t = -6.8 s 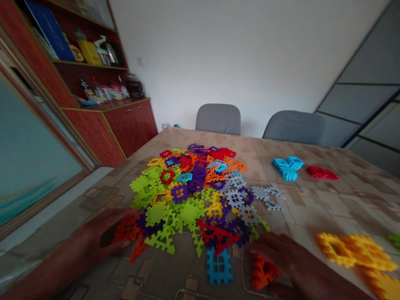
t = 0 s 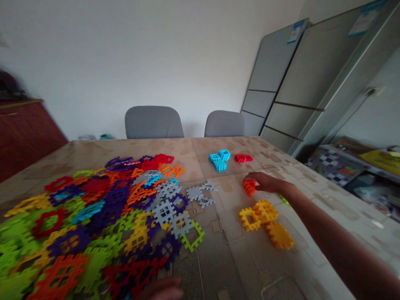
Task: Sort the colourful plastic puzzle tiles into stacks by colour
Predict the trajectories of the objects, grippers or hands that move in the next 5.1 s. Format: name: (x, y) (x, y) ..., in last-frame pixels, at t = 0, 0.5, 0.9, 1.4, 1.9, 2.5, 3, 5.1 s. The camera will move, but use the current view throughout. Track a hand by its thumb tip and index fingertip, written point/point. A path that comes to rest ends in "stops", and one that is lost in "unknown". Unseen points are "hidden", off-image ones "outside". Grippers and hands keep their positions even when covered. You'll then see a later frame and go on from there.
right hand: (247, 189)/(243, 185) (256, 188)/(243, 187) (262, 181)/(251, 175) (249, 181)/(248, 178) (244, 190)/(244, 185) (244, 191)/(245, 186) (242, 185)/(243, 180) unknown

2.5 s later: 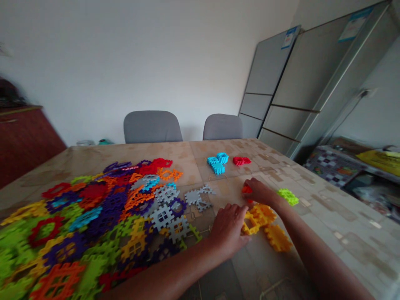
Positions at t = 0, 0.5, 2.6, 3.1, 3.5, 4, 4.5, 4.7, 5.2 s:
stack of orange triangle tiles: (247, 192) (245, 186) hidden (244, 183) (242, 187) stops
orange window tile: (59, 283) (59, 283) (59, 283) (59, 283) (59, 283) outside outside outside outside
left hand: (250, 240)/(249, 210) (237, 259)/(248, 220) unknown

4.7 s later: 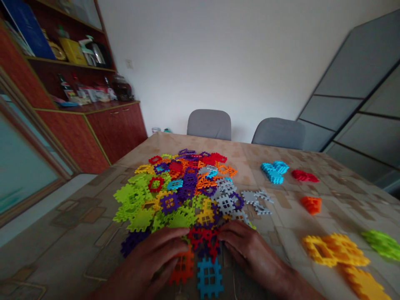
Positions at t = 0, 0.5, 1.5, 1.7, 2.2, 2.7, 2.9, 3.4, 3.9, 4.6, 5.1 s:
solid green square tile: (179, 222) (179, 222) (179, 222) (180, 226) (182, 249) outside (201, 299) stops
green triangle tile: (149, 259) (149, 259) (149, 259) (149, 259) (149, 259) (149, 259) (149, 259) (149, 259) (153, 258) (156, 250) (151, 242)
blue window tile: (209, 277) (209, 277) (215, 255) (210, 255) (213, 256) (214, 254) (214, 254) (209, 253) (208, 256) (206, 253) (206, 253)
left hand: (172, 255)/(191, 248) (199, 191)/(206, 179) (157, 237)/(173, 226) (167, 231)/(186, 219) (186, 260)/(203, 257) outside (178, 248)/(196, 244) (142, 267)/(170, 238) (139, 258)/(164, 238) (156, 245)/(177, 229) (158, 229)/(176, 210)
right hand: (228, 243)/(216, 247) (223, 241)/(213, 243) (215, 271)/(207, 250) (214, 265)/(205, 257) (224, 260)/(215, 263) (234, 256)/(229, 261) (231, 265)/(227, 269) outside/(203, 272) outside/(204, 284) (260, 247)/(247, 217) (257, 246)/(245, 217)

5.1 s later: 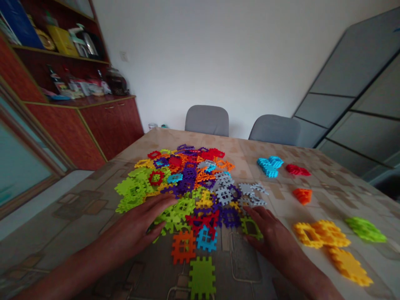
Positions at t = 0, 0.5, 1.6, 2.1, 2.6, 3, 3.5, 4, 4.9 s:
solid green square tile: (202, 277) (202, 277) (202, 277) (202, 277) (202, 277) (202, 277) (201, 278) (201, 279) (231, 266)
green triangle tile: (156, 227) (200, 266) (223, 250) (221, 255) (222, 256) (227, 251) (166, 278) (171, 292) (171, 293)
green triangle tile: hidden (159, 228) (159, 228) (164, 241) (170, 256) (166, 283) hidden hidden hidden
left hand: (160, 218)/(176, 201) (182, 272)/(206, 243) (151, 217)/(173, 217) unknown
right hand: (252, 232)/(242, 207) (235, 256)/(224, 249) (232, 258)/(222, 236) (232, 263)/(224, 250) (233, 263)/(224, 249) (238, 270)/(222, 241) outside/(169, 263) outside/(198, 267) (230, 258)/(221, 243)

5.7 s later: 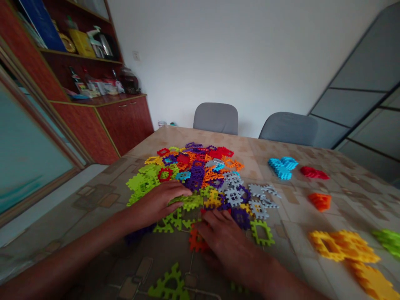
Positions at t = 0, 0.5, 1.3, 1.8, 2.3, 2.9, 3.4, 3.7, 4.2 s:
orange window tile: (198, 238) (198, 210) (200, 207) stops
green triangle tile: (187, 223) (187, 223) (189, 226) (169, 285) (168, 286) (168, 286) hidden hidden hidden
green triangle tile: (164, 226) (164, 229) (165, 232) (162, 231) (161, 237) (160, 246) (170, 285) (168, 288) (178, 283)
red triangle tiles: (212, 213) (216, 213) (224, 212) stops
left hand: (185, 200)/(192, 198) (157, 231)/(167, 229) (157, 230)/(168, 233) (159, 231)/(164, 233) unknown
right hand: (201, 251)/(195, 234) (203, 222)/(198, 210) (201, 232)/(194, 227) (179, 285)/(176, 278) (188, 284)/(192, 281) (218, 288)/(217, 296) (216, 289)/(215, 297) (213, 289)/(215, 299) (232, 274)/(222, 279)

